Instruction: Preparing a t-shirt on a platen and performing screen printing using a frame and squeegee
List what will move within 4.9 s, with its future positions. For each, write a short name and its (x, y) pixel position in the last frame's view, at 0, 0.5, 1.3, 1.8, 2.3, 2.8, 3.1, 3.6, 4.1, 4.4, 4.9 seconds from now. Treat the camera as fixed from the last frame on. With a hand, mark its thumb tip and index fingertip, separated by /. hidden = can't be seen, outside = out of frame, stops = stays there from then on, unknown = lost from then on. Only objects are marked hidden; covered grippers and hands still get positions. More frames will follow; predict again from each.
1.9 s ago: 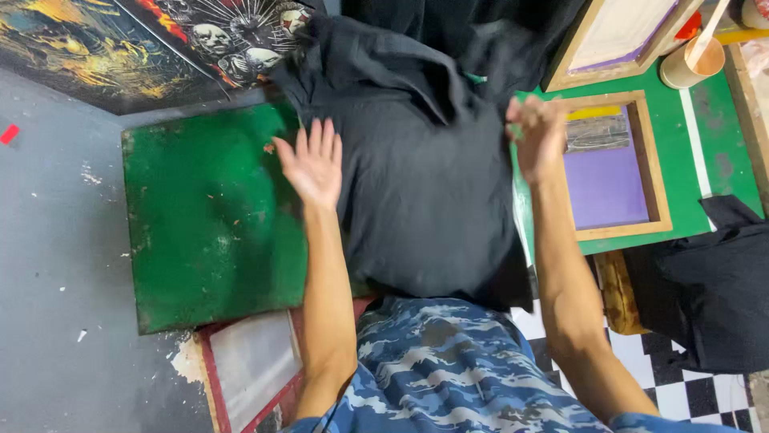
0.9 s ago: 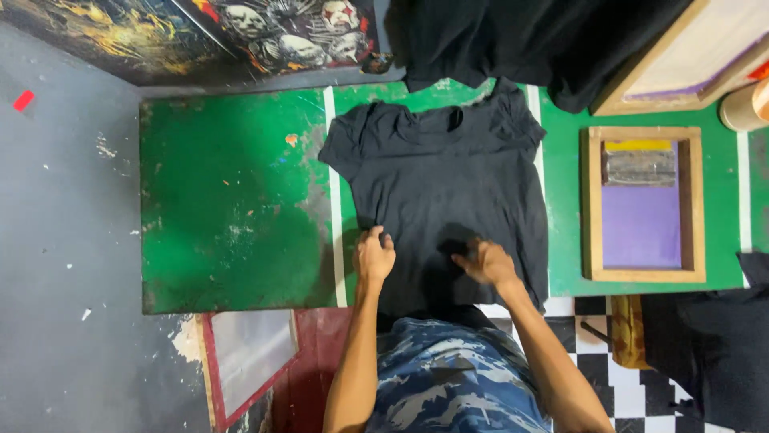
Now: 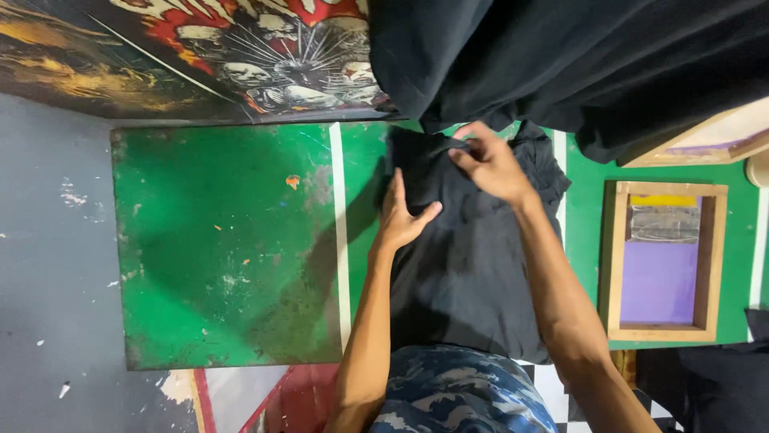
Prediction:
black t-shirt: (471, 241) (477, 241) (467, 252) (468, 240) (463, 242) stops
left hand: (439, 206)/(399, 169) (424, 210)/(421, 213) (424, 169)/(406, 155) (410, 149)/(403, 148) (387, 189)/(378, 181) (401, 265)/(380, 277) (389, 266)/(374, 264) (389, 260)/(389, 263) (368, 246)/(360, 241) (371, 155)/(364, 150) (373, 147)/(372, 141)
right hand: (455, 154)/(454, 136) (443, 120)/(443, 109) (473, 176)/(475, 166) (494, 142)/(507, 134) (431, 153)/(433, 151) (416, 132)/(422, 133) (420, 125)/(432, 116) (393, 131)/(399, 125) (396, 132)/(397, 123) (413, 146)/(412, 142) (428, 144)/(426, 145)

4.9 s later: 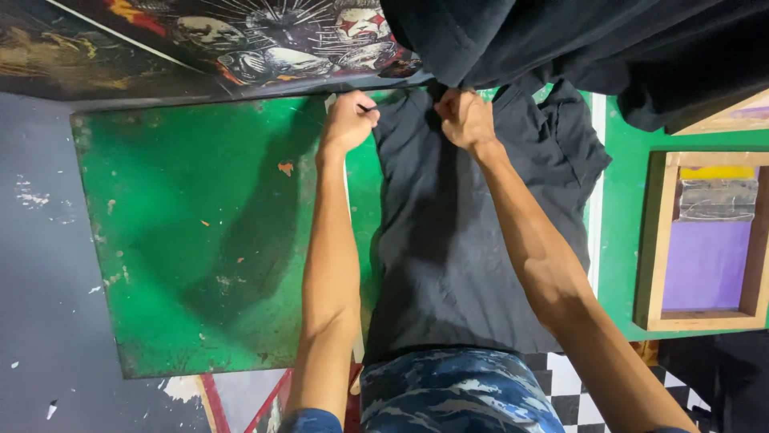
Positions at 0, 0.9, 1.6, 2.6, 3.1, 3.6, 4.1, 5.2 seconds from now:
black t-shirt: (478, 219) (478, 218) (481, 204) (482, 206) (489, 186) (502, 193) (500, 207) (488, 181)
left hand: (377, 115)/(375, 107) (364, 141)/(356, 130) (401, 293)/(394, 295) (448, 294)/(433, 292) (447, 239)/(446, 214) (432, 174)/(437, 167) (426, 192)/(414, 183) (423, 162)/(416, 182)
right hand: (442, 108)/(439, 109) (437, 148)/(446, 138) (373, 147)/(381, 132) (439, 367)/(458, 310) (545, 265)/(552, 258) (550, 264)/(550, 256) (601, 311)/(615, 294) (527, 272)/(538, 277)

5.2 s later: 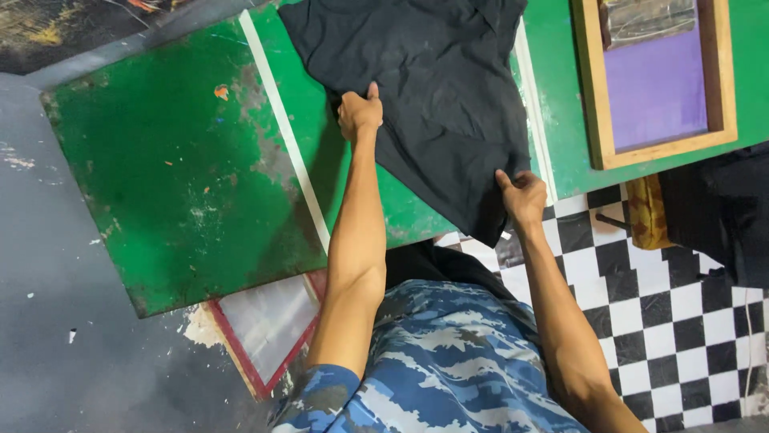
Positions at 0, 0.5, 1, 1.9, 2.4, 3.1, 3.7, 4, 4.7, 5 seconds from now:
black t-shirt: (439, 90) (433, 120) (431, 117) (419, 114) (415, 102) (422, 107) (423, 104) (425, 107) (422, 112) (426, 118)
left hand: (367, 85)/(367, 108) (329, 139)/(324, 141) (312, 71)/(314, 87) (333, 41)/(318, 10) (370, 85)/(358, 54) (362, 48)/(351, 16) outside outside outside outside
right hand: (497, 172)/(512, 178) (439, 312)/(453, 312) (362, 241)/(397, 236) (353, 232)/(344, 194) (401, 166)/(410, 151) (471, 31)/(501, 7) (506, 24)/(544, 0) (469, 95)/(489, 89) (468, 81)/(463, 86) (483, 128)/(480, 137)

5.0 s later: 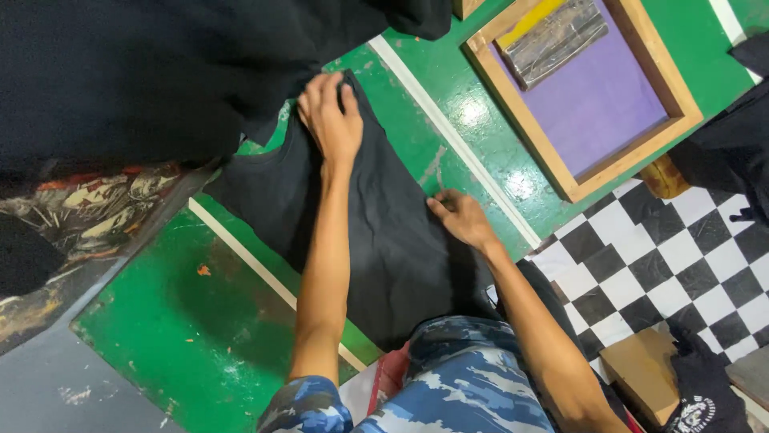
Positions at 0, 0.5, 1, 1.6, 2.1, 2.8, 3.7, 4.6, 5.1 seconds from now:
black t-shirt: (370, 223) (371, 208) (346, 211) (353, 231) (337, 215) (350, 220) (356, 230) stops
small wooden frame with purple screen: (582, 78) (582, 78) (582, 78) (582, 78) (582, 78) (582, 78) (582, 78) (558, 102) (482, 163)
left hand: (347, 88)/(341, 74) (366, 97)/(353, 67) (391, 252)/(366, 238) (322, 211)/(304, 194) (338, 223)/(315, 207) (396, 259)/(368, 242) (496, 203)/(493, 193) (511, 156)/(491, 159) (443, 215)/(431, 217)
right hand: (430, 201)/(434, 206) (469, 249)/(471, 243) (475, 249)/(479, 248) (365, 196)/(358, 169) (375, 219)/(370, 183) (408, 248)/(408, 211) (563, 164)/(563, 153) (625, 99)/(626, 67) (541, 157)/(541, 122)

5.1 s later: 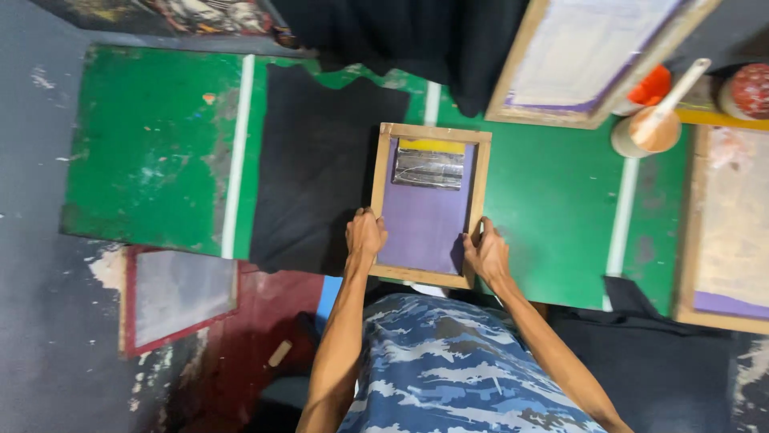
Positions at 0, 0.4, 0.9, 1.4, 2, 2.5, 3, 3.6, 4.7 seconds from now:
small wooden frame with purple screen: (429, 204) (338, 188) (330, 180) (329, 180) (330, 180) (328, 180) (329, 177) (329, 175) (329, 183)
squeegee with yellow blade: (429, 164) (429, 164) (429, 164) (342, 147) (343, 152) (341, 151) (331, 199) (343, 147) (330, 151)
left hand: (381, 220)/(372, 218) (300, 207)/(295, 205) (298, 201)/(281, 175) (332, 178)/(344, 140) (336, 165)/(346, 141) (333, 163)/(347, 143) (328, 208)/(341, 189) (340, 156)/(347, 138) (331, 158)/(337, 144)
right hand: (465, 237)/(481, 219) (376, 220)/(391, 205) (368, 214)/(386, 197) (367, 208)/(385, 183) (368, 202)/(384, 190) (370, 200)/(382, 189) (370, 198)/(383, 188) (377, 197)/(384, 185) (377, 204)/(385, 191)

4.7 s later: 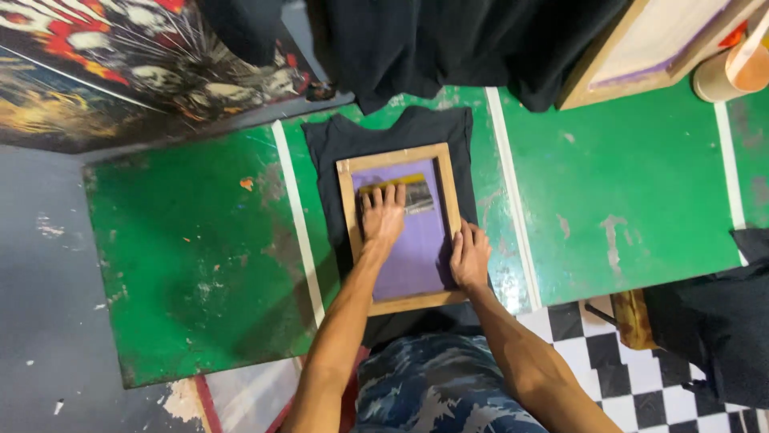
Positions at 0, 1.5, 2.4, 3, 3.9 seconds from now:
squeegee with yellow blade: (396, 196) (412, 284) (402, 292) (396, 200) (387, 234)
left hand: (396, 202)/(399, 186) (411, 287)/(417, 265) (409, 281)/(412, 265) (400, 190)/(405, 174) (388, 321)/(378, 294)
right hand: (458, 235)/(460, 220) (457, 237)/(458, 221) (456, 236)/(459, 221) (458, 237)/(460, 222) (441, 291)/(455, 252)

